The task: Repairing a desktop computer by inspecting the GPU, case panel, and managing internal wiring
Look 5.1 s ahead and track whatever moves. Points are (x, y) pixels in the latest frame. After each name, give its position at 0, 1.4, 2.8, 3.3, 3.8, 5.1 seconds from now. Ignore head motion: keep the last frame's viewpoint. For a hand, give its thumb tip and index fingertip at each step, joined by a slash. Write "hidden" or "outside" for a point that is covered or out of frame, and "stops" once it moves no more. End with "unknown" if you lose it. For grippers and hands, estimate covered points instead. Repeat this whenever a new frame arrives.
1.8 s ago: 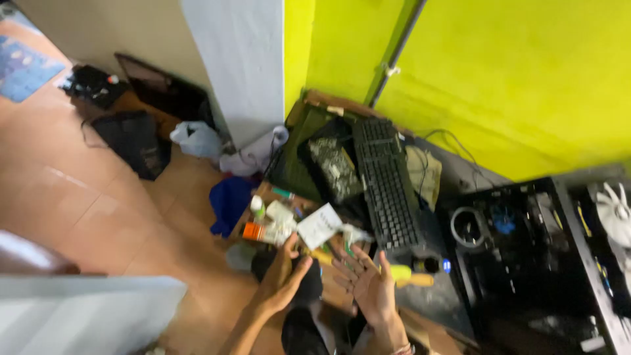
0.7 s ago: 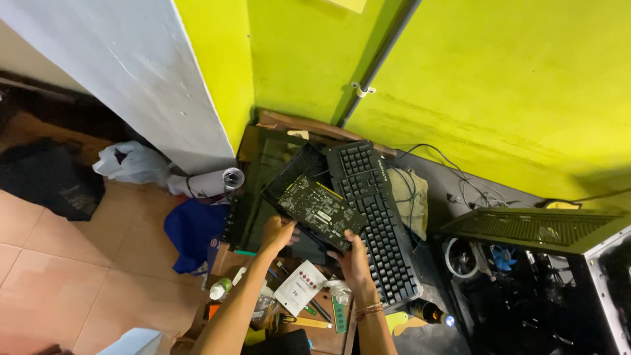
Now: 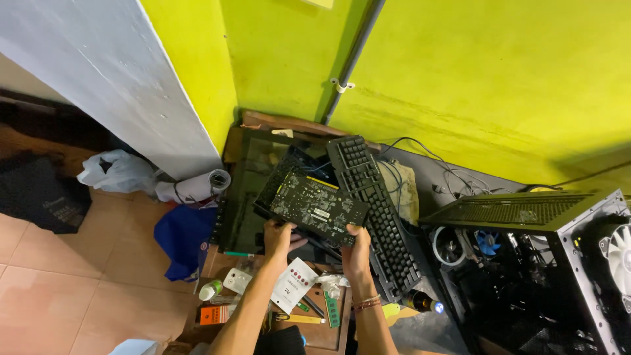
graphics card: (319, 207) (279, 153) (276, 154) (270, 152) stops
black mesh case panel: (291, 179) (308, 234) (313, 235) (311, 229) (304, 220) (270, 246)
black keyboard: (376, 217) (376, 217) (376, 217) (376, 219) (378, 217) (363, 208)
left hand: (295, 223)/(282, 222) (294, 257)/(297, 262) (296, 256)/(298, 261) (296, 253)/(297, 257) (299, 257)/(292, 253) (234, 262)/(226, 267)
right hand: (339, 221)/(352, 210) (312, 152)/(302, 147) (299, 156)/(316, 158) (344, 227)/(376, 179) (352, 227)/(376, 186) (335, 227)/(349, 180)

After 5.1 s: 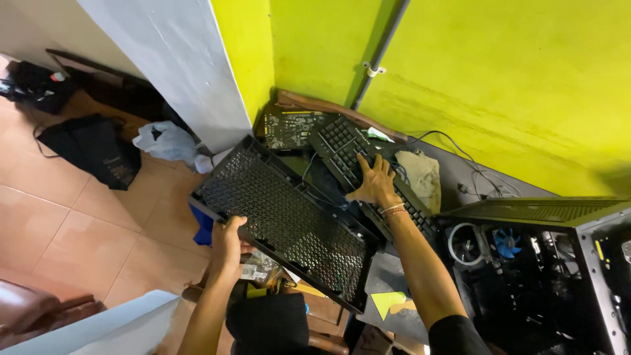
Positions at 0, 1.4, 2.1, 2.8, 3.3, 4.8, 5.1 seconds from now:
black mesh case panel: (286, 223) (319, 239) (326, 243) outside outside outside outside
black keyboard: (373, 185) (378, 188) (387, 202) stops
left hand: (244, 217)/(238, 223) (271, 193)/(266, 198) (275, 202)/(273, 196) outside outside outside outside
right hand: (344, 201)/(362, 157) (353, 196)/(371, 165) (366, 230)/(375, 229) outside outside outside outside

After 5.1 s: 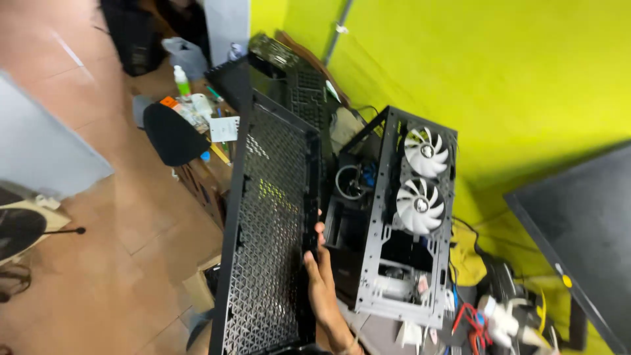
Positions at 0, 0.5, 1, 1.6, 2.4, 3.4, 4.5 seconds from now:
black mesh case panel: (271, 227) (285, 225) (312, 215) (408, 213) (429, 220) (419, 223) (427, 223)
left hand: (250, 172)/(275, 171) (277, 180)/(296, 177) (316, 196)/(322, 194) (359, 219)/(352, 195) (408, 203)/(382, 176) (391, 222)/(375, 185) (411, 220)/(392, 187)
right hand: (309, 258)/(312, 242) (325, 325)/(326, 268) (435, 344)/(387, 286) (483, 272)/(454, 227) (494, 242)/(472, 217) (457, 269)/(459, 235) (462, 266)/(463, 233)

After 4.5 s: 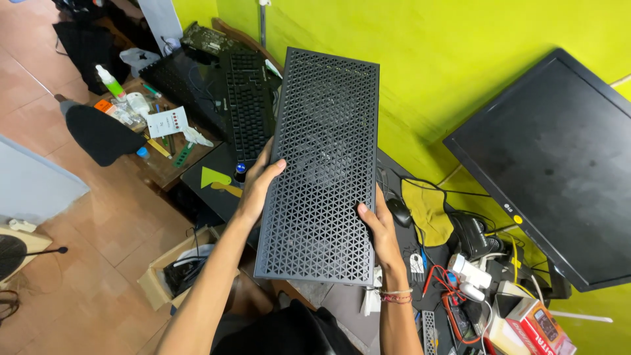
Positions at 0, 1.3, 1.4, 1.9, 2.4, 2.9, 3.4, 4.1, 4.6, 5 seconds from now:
black mesh case panel: (321, 166) (178, 190) (188, 191) (239, 168) (250, 168) (223, 142) (212, 143) (198, 137) (218, 150) (234, 152)
brown bottle with blue cap: (241, 174) (241, 174) (241, 174) (242, 166) (242, 163) (169, 160) stops
left hand: (292, 161)/(283, 134) (166, 195)/(170, 186) (175, 193)/(182, 184) (236, 176)/(239, 161) (237, 160)/(237, 152) (164, 162)/(162, 151) (162, 154)/(155, 147) (180, 159)/(179, 160) (205, 185)/(209, 199) (219, 186)/(210, 194)
right hand: (362, 204)/(371, 173) (164, 268)/(183, 214) (172, 260)/(192, 210) (214, 241)/(243, 207) (228, 226)/(250, 200) (205, 205)/(226, 179) (199, 206)/(218, 177) (192, 198)/(209, 168) (205, 182)/(233, 161) (257, 187)/(275, 180)

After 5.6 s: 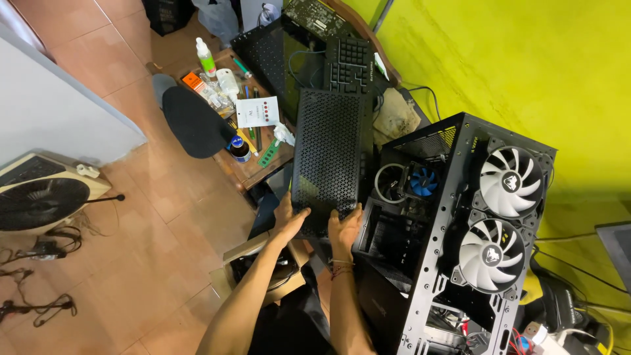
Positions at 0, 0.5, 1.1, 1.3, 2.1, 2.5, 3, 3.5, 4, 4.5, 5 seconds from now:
black mesh case panel: (328, 160) (329, 158) (326, 147) stops
brown bottle with blue cap: (239, 148) (239, 148) (239, 148) (239, 148) (239, 148) (239, 148) (239, 148) (245, 139) (246, 111) (247, 130) (238, 135)
crumpled white tissue: (284, 134) (284, 134) (284, 134) (275, 127) (265, 121) (264, 140) (265, 142) (244, 161) (251, 137) (240, 137) (238, 147)
left hand: (309, 206)/(289, 192) (296, 199)/(281, 180) (240, 178)/(236, 168) (241, 171)/(236, 165) (254, 148)/(250, 143) (260, 149)/(254, 150) (257, 152)/(257, 152) (246, 168)/(239, 157) (246, 148)/(238, 135) (245, 149)/(239, 144) (226, 164)/(223, 159)
right hand: (334, 210)/(360, 203) (310, 193)/(309, 194) (263, 147)/(277, 125) (258, 143)/(263, 133) (270, 116)/(272, 113) (266, 123)/(272, 118) (257, 132)/(265, 116) (233, 139)/(230, 125) (229, 104)/(235, 95) (232, 125)/(238, 115) (227, 134)/(230, 124)

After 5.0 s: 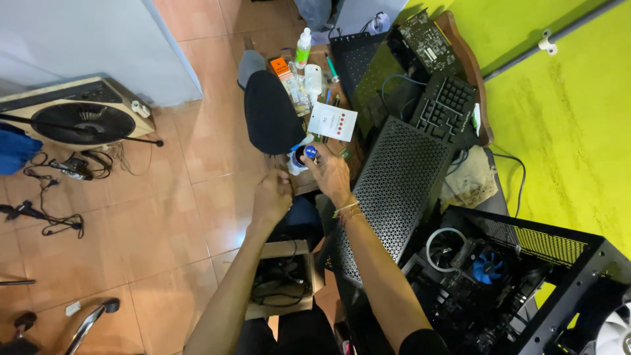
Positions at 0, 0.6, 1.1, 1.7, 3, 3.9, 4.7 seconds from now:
left hand: (284, 187)/(283, 179) (296, 195)/(296, 190) (292, 201)/(292, 198) (298, 204)/(296, 215) (392, 344)/(383, 318) outside outside
right hand: (301, 159)/(308, 148) (299, 166)/(308, 142) (316, 180)/(317, 148) (312, 180)/(321, 165) outside outside outside

